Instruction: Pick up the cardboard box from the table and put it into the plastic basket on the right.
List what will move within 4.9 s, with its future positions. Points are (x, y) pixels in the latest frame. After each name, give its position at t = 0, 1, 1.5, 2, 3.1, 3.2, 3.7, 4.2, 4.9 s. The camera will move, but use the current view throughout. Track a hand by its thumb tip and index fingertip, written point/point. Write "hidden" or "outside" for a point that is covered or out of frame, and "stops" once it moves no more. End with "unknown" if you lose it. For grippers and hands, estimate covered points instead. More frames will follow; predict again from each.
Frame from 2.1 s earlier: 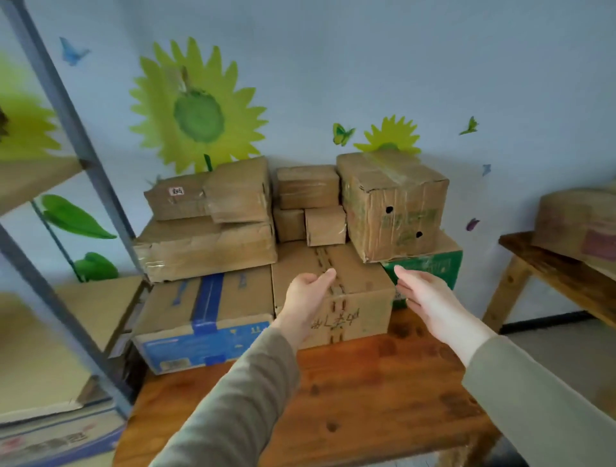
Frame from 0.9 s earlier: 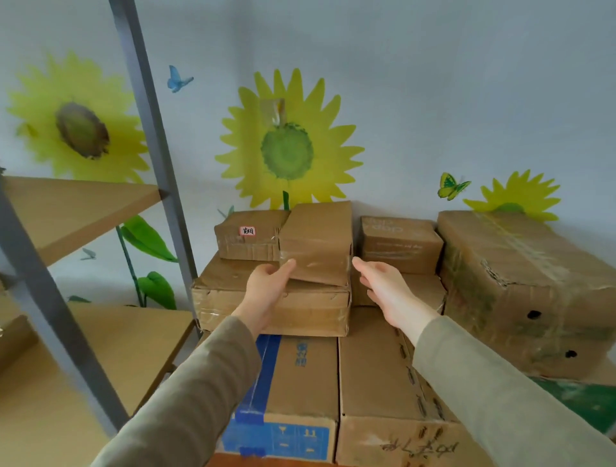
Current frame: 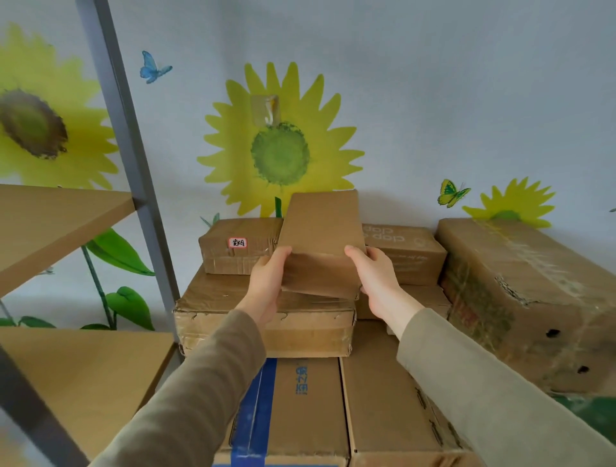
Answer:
brown cardboard box with handwriting and shipping label: (321, 243) (325, 245) (327, 244) (326, 246) (317, 259) (321, 261) (328, 259) (335, 283) (430, 431)
left hand: (290, 246)/(287, 253) (288, 266)/(287, 273) (284, 268)/(278, 277) (283, 272)/(281, 254) (291, 266)/(271, 248) (281, 271)/(281, 253) (306, 266)/(293, 273) (317, 283)/(292, 282) (372, 457)/(390, 458)
right hand: (348, 246)/(352, 245) (371, 255)/(366, 270) (368, 259)/(369, 266) (366, 265)/(364, 263) (354, 275)/(357, 282) (356, 281)/(358, 280) (352, 293)/(363, 276) (371, 296)/(378, 279) outside

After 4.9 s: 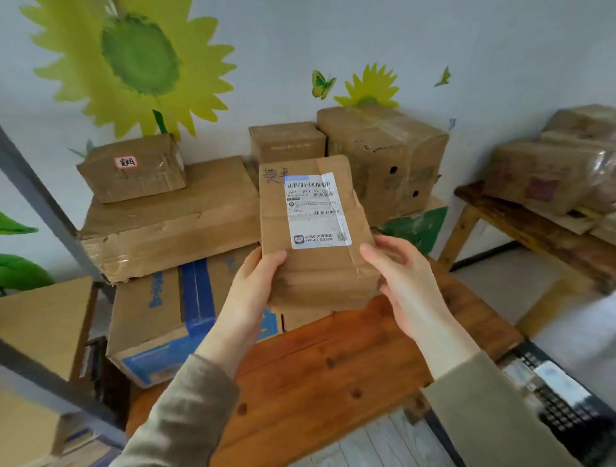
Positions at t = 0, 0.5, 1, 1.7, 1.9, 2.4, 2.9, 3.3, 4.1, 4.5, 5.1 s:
brown cardboard box with handwriting and shipping label: (316, 231) (460, 286) (614, 342) outside outside outside outside outside outside outside outside
left hand: (279, 249)/(290, 246) (456, 297)/(463, 294) outside outside outside outside outside outside outside outside outside
right hand: (360, 244)/(366, 234) (557, 332)/(564, 325) outside outside outside outside outside outside outside outside outside

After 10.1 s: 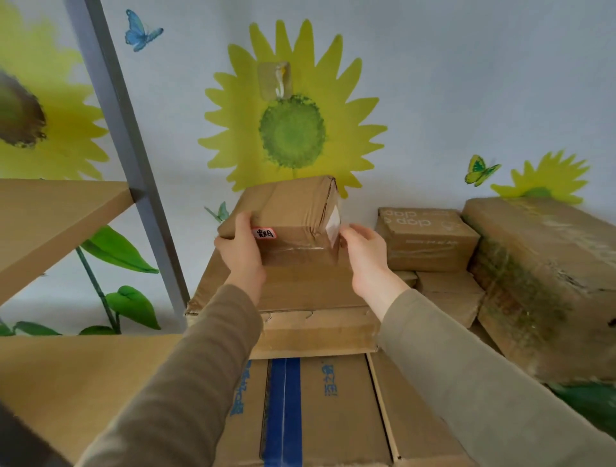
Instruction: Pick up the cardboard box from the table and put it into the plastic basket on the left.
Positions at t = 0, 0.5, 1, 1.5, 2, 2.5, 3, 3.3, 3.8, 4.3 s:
small crumpled cardboard box with red-edged sticker: (285, 221) (315, 229) (348, 247) (365, 235) (371, 249) (360, 261) (379, 274) (394, 317) outside outside
left hand: (249, 214)/(233, 231) (275, 227)/(258, 249) (323, 227)/(279, 244) (301, 224)/(288, 236) (315, 218)/(292, 210) (324, 257)/(261, 237) (347, 299)/(314, 295) (395, 361)/(354, 346) outside outside
right hand: (343, 227)/(341, 228) (378, 238)/(362, 242) (442, 251)/(409, 262) (466, 252)/(444, 246) (492, 239)/(438, 257) (452, 277)/(442, 252) (417, 298)/(412, 287) (448, 326)/(436, 319) outside outside

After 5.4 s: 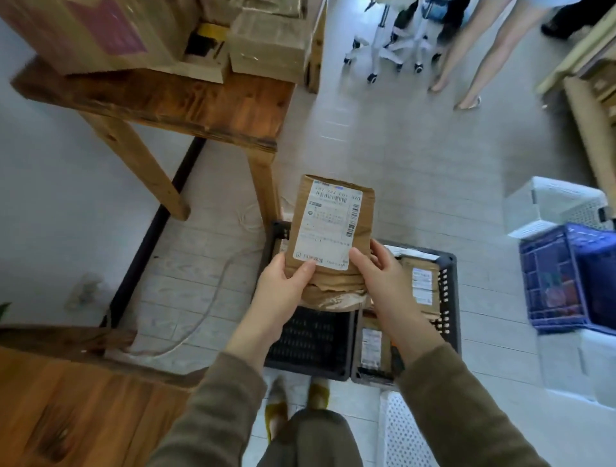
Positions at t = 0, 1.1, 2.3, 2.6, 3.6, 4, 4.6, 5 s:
small crumpled cardboard box with red-edged sticker: (330, 241) (329, 283) (331, 278) (332, 270) hidden hidden (331, 273) (332, 276)
left hand: (312, 259)/(311, 249) (322, 287)/(320, 285) (324, 287)/(322, 287) (326, 280)/(322, 283) unknown
right hand: (350, 246)/(356, 232) (333, 293)/(336, 301) (330, 288)/(334, 299) (330, 280)/(331, 289) unknown

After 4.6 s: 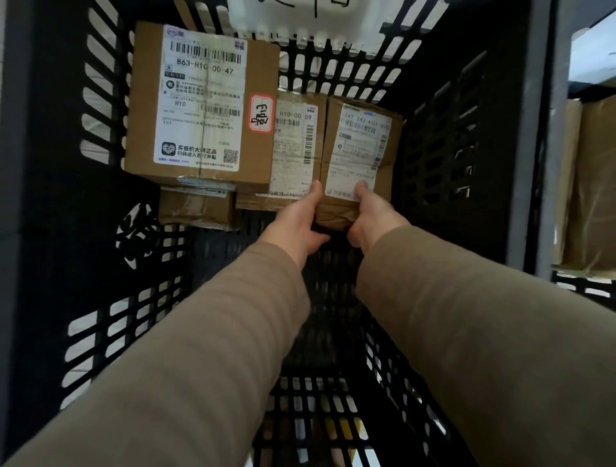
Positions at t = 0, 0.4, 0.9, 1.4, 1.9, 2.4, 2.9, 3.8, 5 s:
left hand: (328, 184)/(326, 191) (325, 187)/(305, 215) unknown
right hand: (350, 177)/(347, 188) (372, 186)/(363, 199) unknown

